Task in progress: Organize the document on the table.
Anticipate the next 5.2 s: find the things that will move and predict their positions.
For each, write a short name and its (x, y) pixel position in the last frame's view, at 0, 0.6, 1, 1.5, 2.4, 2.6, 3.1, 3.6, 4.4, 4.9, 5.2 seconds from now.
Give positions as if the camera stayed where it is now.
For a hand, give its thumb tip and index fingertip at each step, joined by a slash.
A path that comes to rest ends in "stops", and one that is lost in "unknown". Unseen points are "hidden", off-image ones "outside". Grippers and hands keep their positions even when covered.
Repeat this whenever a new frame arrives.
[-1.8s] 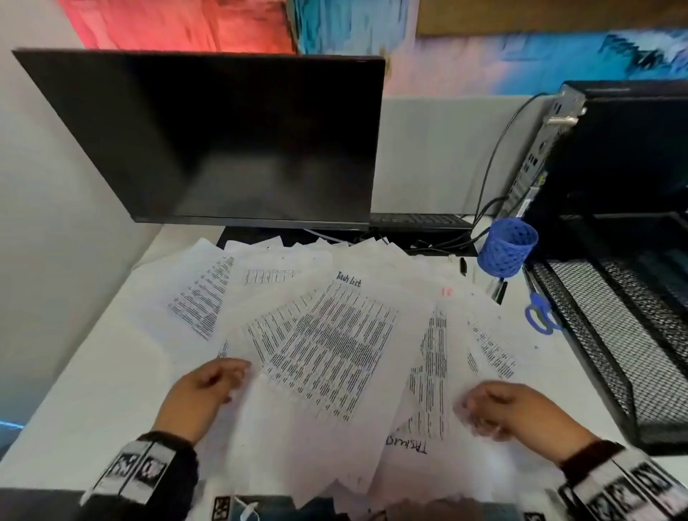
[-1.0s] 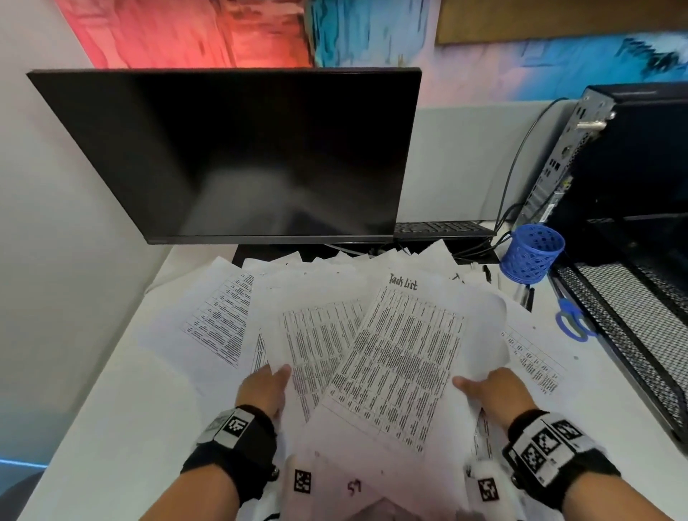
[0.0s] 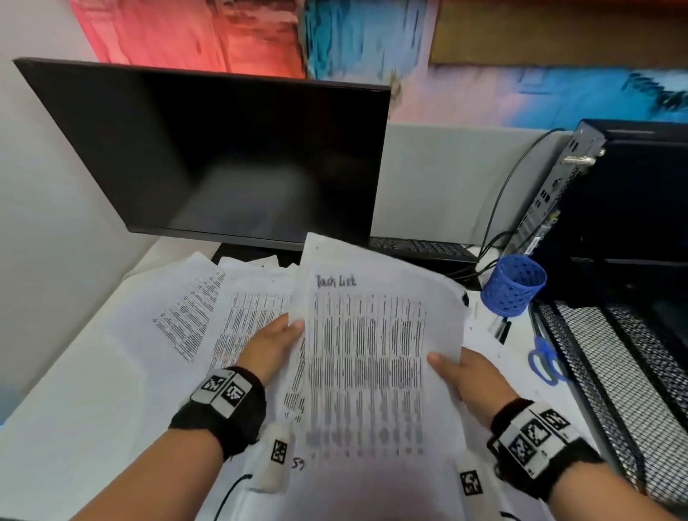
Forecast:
paper stack marked Tasklist: (368, 371) (363, 422) (333, 429) (497, 314) (361, 381) (349, 387) (377, 394) (397, 397) (361, 391) (343, 404) (342, 395)
left hand: (300, 316)/(302, 308) (308, 422)/(319, 415) (302, 416)/(298, 413) (236, 392)/(229, 393) (256, 365)/(253, 359) (282, 364)/(271, 351) (248, 369)/(239, 363) (229, 391)/(219, 394) (252, 404)/(251, 390) (263, 372)/(270, 365) (270, 368)/(256, 351)
right hand: (429, 348)/(423, 348) (461, 396)/(469, 388) (464, 389)/(464, 389) (562, 331)/(557, 327) (435, 360)/(428, 368) (414, 354)/(414, 348) (412, 387)/(421, 374) (434, 404)/(438, 394) (416, 391)/(413, 376) (382, 386)/(392, 378) (387, 386)/(391, 377)

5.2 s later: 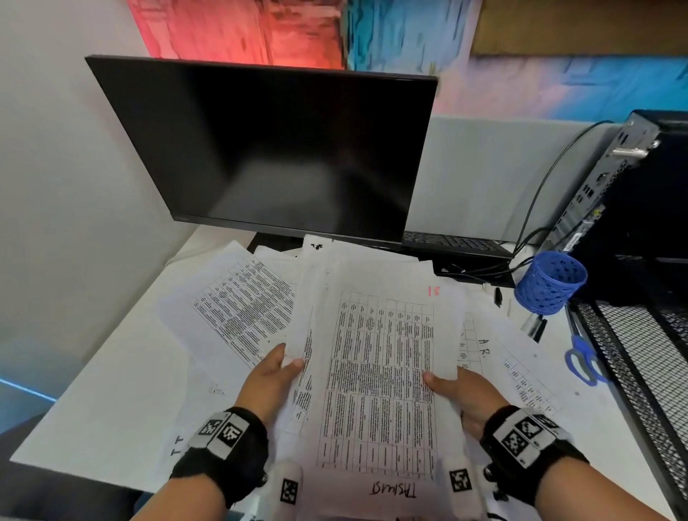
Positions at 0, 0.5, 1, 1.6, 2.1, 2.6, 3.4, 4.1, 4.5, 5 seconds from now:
paper stack marked Tasklist: (376, 381) (378, 401) (387, 426) (383, 405) (379, 389) (305, 355) (315, 329) (364, 323) (409, 243) (394, 273)
left hand: (309, 351)/(293, 335) (339, 417)/(345, 404) (342, 435)/(354, 438) (344, 419)/(345, 394) (330, 376)/(329, 368) (269, 356)/(255, 346) (276, 328)/(271, 319) (324, 318)/(293, 282) (352, 274)/(326, 308) (342, 254)/(336, 246)
right hand: (420, 375)/(423, 368) (479, 365)/(488, 357) (469, 383)/(502, 369) (525, 344)/(513, 338) (486, 337)/(466, 366) (408, 404)/(419, 378) (441, 360)/(435, 344) (461, 303)/(449, 300) (501, 256)/(501, 231) (489, 264)/(492, 234)

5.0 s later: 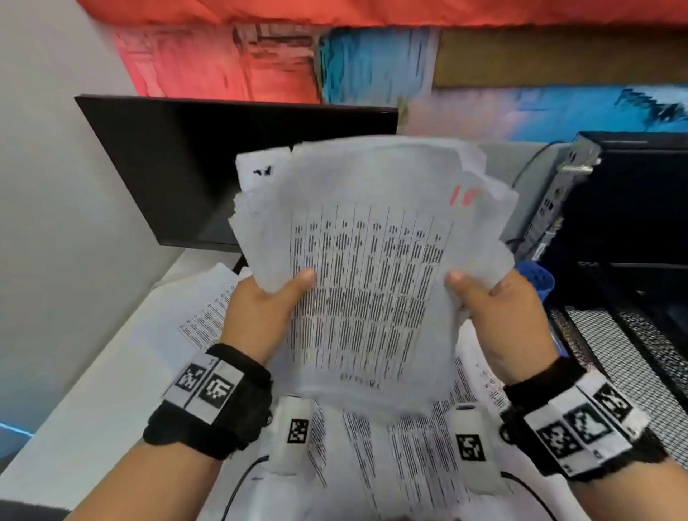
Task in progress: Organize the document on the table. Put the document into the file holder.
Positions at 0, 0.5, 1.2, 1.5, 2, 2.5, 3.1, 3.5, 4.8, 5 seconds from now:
paper stack marked Tasklist: (363, 285) (384, 293) (376, 290) (376, 290) (357, 276) (356, 259) (377, 329) (372, 335) hidden hidden
left hand: (314, 269)/(309, 262) (359, 297)/(346, 263) (325, 272)/(321, 256) (336, 281)/(323, 267) (299, 269)/(302, 258) (306, 278)/(302, 284) (282, 347)/(273, 331) (278, 342)/(280, 319) unknown
right hand: (449, 273)/(449, 246) (446, 232)/(467, 201) (429, 227)/(431, 194) (438, 230)/(442, 187) (430, 283)/(440, 259) (450, 320)/(440, 316) (473, 338)/(469, 316) (468, 309)/(463, 275) unknown

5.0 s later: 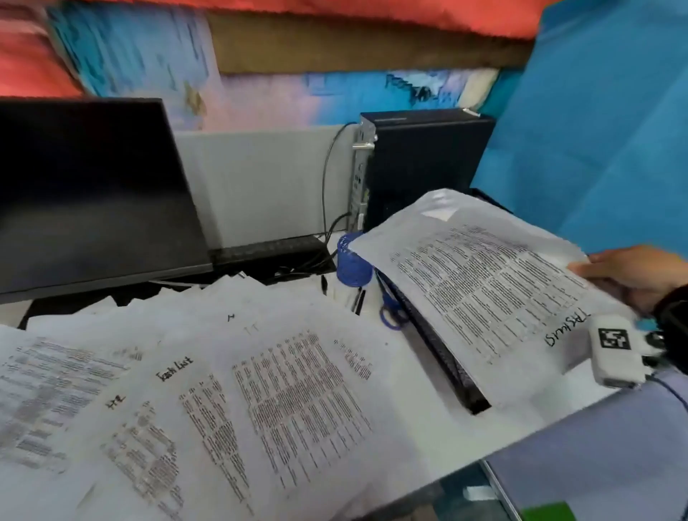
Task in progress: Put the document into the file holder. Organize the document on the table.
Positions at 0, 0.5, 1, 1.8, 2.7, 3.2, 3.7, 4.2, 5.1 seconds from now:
paper stack marked IT: (299, 400) (299, 400) (299, 400) (299, 400) (265, 412) (232, 405) (201, 419) (175, 432) (156, 430)

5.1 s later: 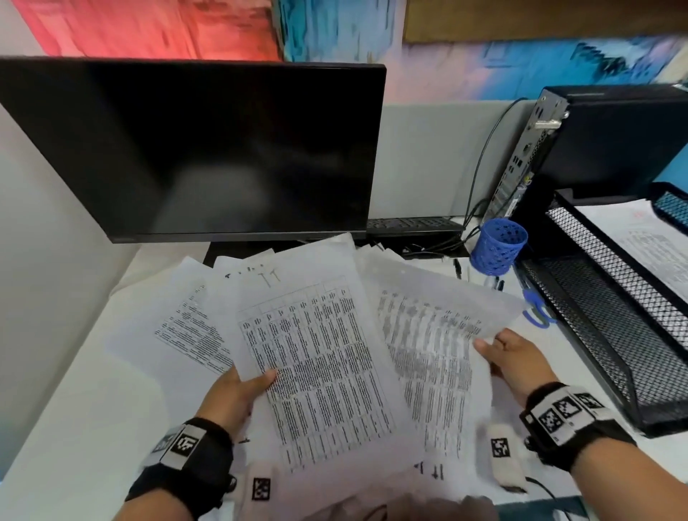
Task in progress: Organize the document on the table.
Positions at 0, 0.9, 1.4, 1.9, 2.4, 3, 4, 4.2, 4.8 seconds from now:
paper stack marked IT: (323, 371) (360, 361) (429, 366) (414, 355) (393, 353) (419, 373) (420, 375) (420, 374) (423, 337)
left hand: (280, 369)/(274, 354) (313, 351)/(301, 324) (276, 364)/(253, 360) (275, 355)/(277, 358) (321, 343)/(337, 332) (295, 392)/(285, 356) (241, 370)/(195, 367) (238, 371)/(194, 363) (231, 342)/(202, 346)
right hand: (475, 344)/(498, 356) (433, 313)/(408, 317) (471, 366)/(476, 358) (467, 351)/(460, 352) (432, 340)/(422, 334) (460, 370)/(464, 373) (461, 380)/(468, 389) (460, 381)/(468, 387) (457, 340)/(451, 325)

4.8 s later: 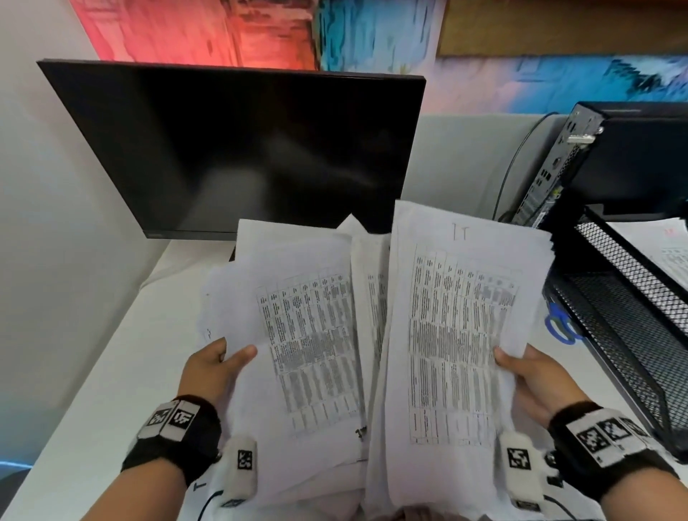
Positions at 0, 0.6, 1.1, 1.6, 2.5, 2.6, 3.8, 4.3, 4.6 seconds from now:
paper stack marked IT: (446, 346) (402, 379) (417, 359) (389, 388) (405, 250) (407, 276) (398, 262) (397, 287) (421, 266)
left hand: (259, 339)/(228, 342) (240, 349)/(241, 334) (253, 340)/(244, 351) (329, 350)/(332, 379) (355, 287)/(345, 253) (364, 300)/(359, 267) (325, 258)/(332, 244) (340, 295)/(342, 284) (365, 270)/(366, 258)
right hand: (486, 350)/(477, 334) (446, 380)/(455, 377) (463, 379)/(454, 360) (431, 382)/(430, 376) (466, 269)/(470, 237) (455, 278)/(464, 244) (465, 269)/(469, 240) (456, 317)/(449, 292) (495, 341)/(489, 317)

